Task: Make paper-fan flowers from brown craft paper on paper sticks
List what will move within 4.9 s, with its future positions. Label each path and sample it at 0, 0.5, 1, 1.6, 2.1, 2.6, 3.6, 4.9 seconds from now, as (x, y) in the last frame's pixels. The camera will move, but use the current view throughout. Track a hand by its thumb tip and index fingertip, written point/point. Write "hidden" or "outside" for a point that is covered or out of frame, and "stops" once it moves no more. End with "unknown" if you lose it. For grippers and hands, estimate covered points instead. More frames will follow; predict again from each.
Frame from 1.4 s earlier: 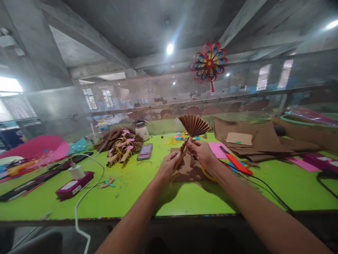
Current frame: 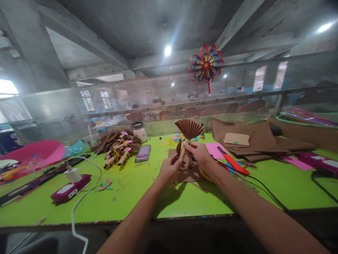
brown paper-fan flower on a paper stick: (185, 144) (185, 145) (172, 141) (167, 142) (169, 143) (177, 139) stops
blue hot glue gun: hidden hidden (197, 154) (197, 154) (199, 150) (195, 147) (178, 134) (181, 136)
left hand: (185, 159)/(185, 157) (187, 163)/(187, 166) (176, 154)/(180, 156) (169, 153)/(170, 157) (171, 153)/(173, 158) (176, 150)/(178, 156) stops
right hand: (183, 144)/(187, 150) (183, 145)/(186, 150) (188, 142)/(189, 147) (208, 146)/(213, 150) (206, 155)/(207, 155) (205, 156)/(203, 153) (203, 150)/(197, 157) (203, 154)/(205, 164)

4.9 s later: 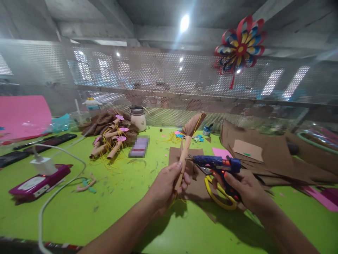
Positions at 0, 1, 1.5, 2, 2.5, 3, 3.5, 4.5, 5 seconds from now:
brown paper-fan flower on a paper stick: (186, 146) (186, 147) (183, 145) (180, 149) (180, 152) (179, 151) (168, 147) (176, 148) (162, 143)
blue hot glue gun: (219, 167) (218, 166) (220, 166) (218, 169) (221, 174) (223, 183) (243, 199) (278, 213) (236, 179)
left hand: (183, 163)/(187, 173) (184, 163)/(188, 171) (181, 162)/(184, 169) (180, 164)/(183, 169) (179, 165)/(182, 172) (176, 163)/(180, 170) (168, 157)/(167, 165) (174, 162)/(174, 168) (162, 154)/(163, 161)
right hand: (223, 176)/(220, 187) (221, 176)/(212, 178) (221, 176)/(218, 183) (211, 177)/(207, 183) (214, 178)/(216, 189) (211, 180)/(209, 183) (210, 179)/(206, 177) (213, 166)/(206, 173) (204, 159)/(202, 168)

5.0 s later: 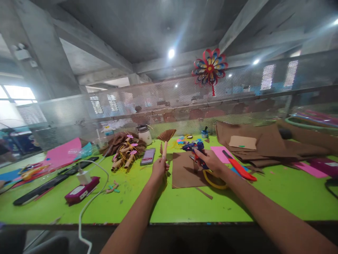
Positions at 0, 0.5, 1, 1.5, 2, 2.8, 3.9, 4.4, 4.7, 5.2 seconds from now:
brown paper-fan flower on a paper stick: (165, 148) (164, 150) (165, 148) (166, 149) (165, 149) hidden (175, 149) stops

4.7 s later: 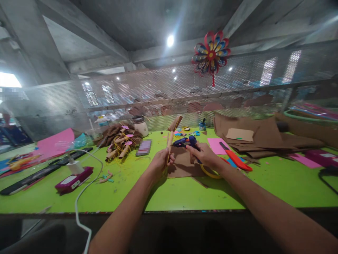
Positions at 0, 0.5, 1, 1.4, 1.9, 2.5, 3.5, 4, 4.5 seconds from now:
brown paper-fan flower on a paper stick: (171, 139) (171, 139) (171, 139) (170, 139) (171, 140) (171, 139) (165, 136) (146, 133) (127, 130)
left hand: (170, 149)/(173, 154) (170, 149)/(173, 154) (170, 149)/(173, 154) (169, 150)/(172, 154) (170, 150)/(173, 154) (169, 150)/(172, 154) (163, 147)/(165, 149) unknown

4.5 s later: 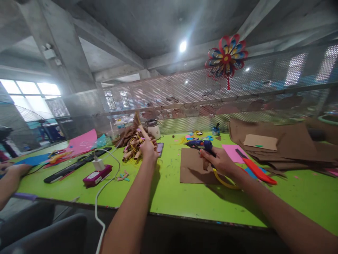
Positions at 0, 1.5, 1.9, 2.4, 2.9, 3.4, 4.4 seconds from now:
brown paper-fan flower on a paper stick: (143, 132) (184, 138) stops
left hand: (149, 138)/(151, 138) (182, 149)/(185, 152) stops

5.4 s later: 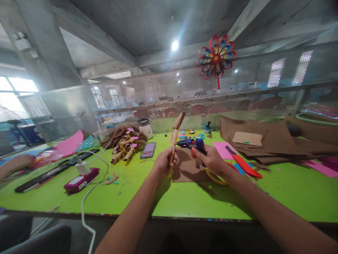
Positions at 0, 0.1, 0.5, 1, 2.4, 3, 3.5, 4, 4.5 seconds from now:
brown paper-fan flower on a paper stick: (175, 136) (176, 136) (175, 136) (175, 136) (174, 136) (174, 137) (173, 136) (163, 137) (162, 140)
blue hot glue gun: (193, 144) (193, 144) (193, 144) (192, 144) (193, 145) (193, 144) (192, 146) (202, 141) (211, 137)
left hand: (173, 148)/(176, 153) (174, 148)/(177, 152) (173, 148)/(177, 152) (173, 148)/(177, 151) (172, 148)/(176, 152) (173, 149)/(177, 152) (173, 148)/(176, 152) (164, 149)/(164, 153) (161, 150)/(162, 156)
right hand: (193, 150)/(194, 156) (193, 150)/(194, 155) (193, 149)/(191, 151) (193, 151)/(191, 154) (193, 151)/(189, 151) (193, 152)/(188, 148) (192, 151)/(189, 149) (201, 147)/(202, 143) (218, 143)/(214, 140)

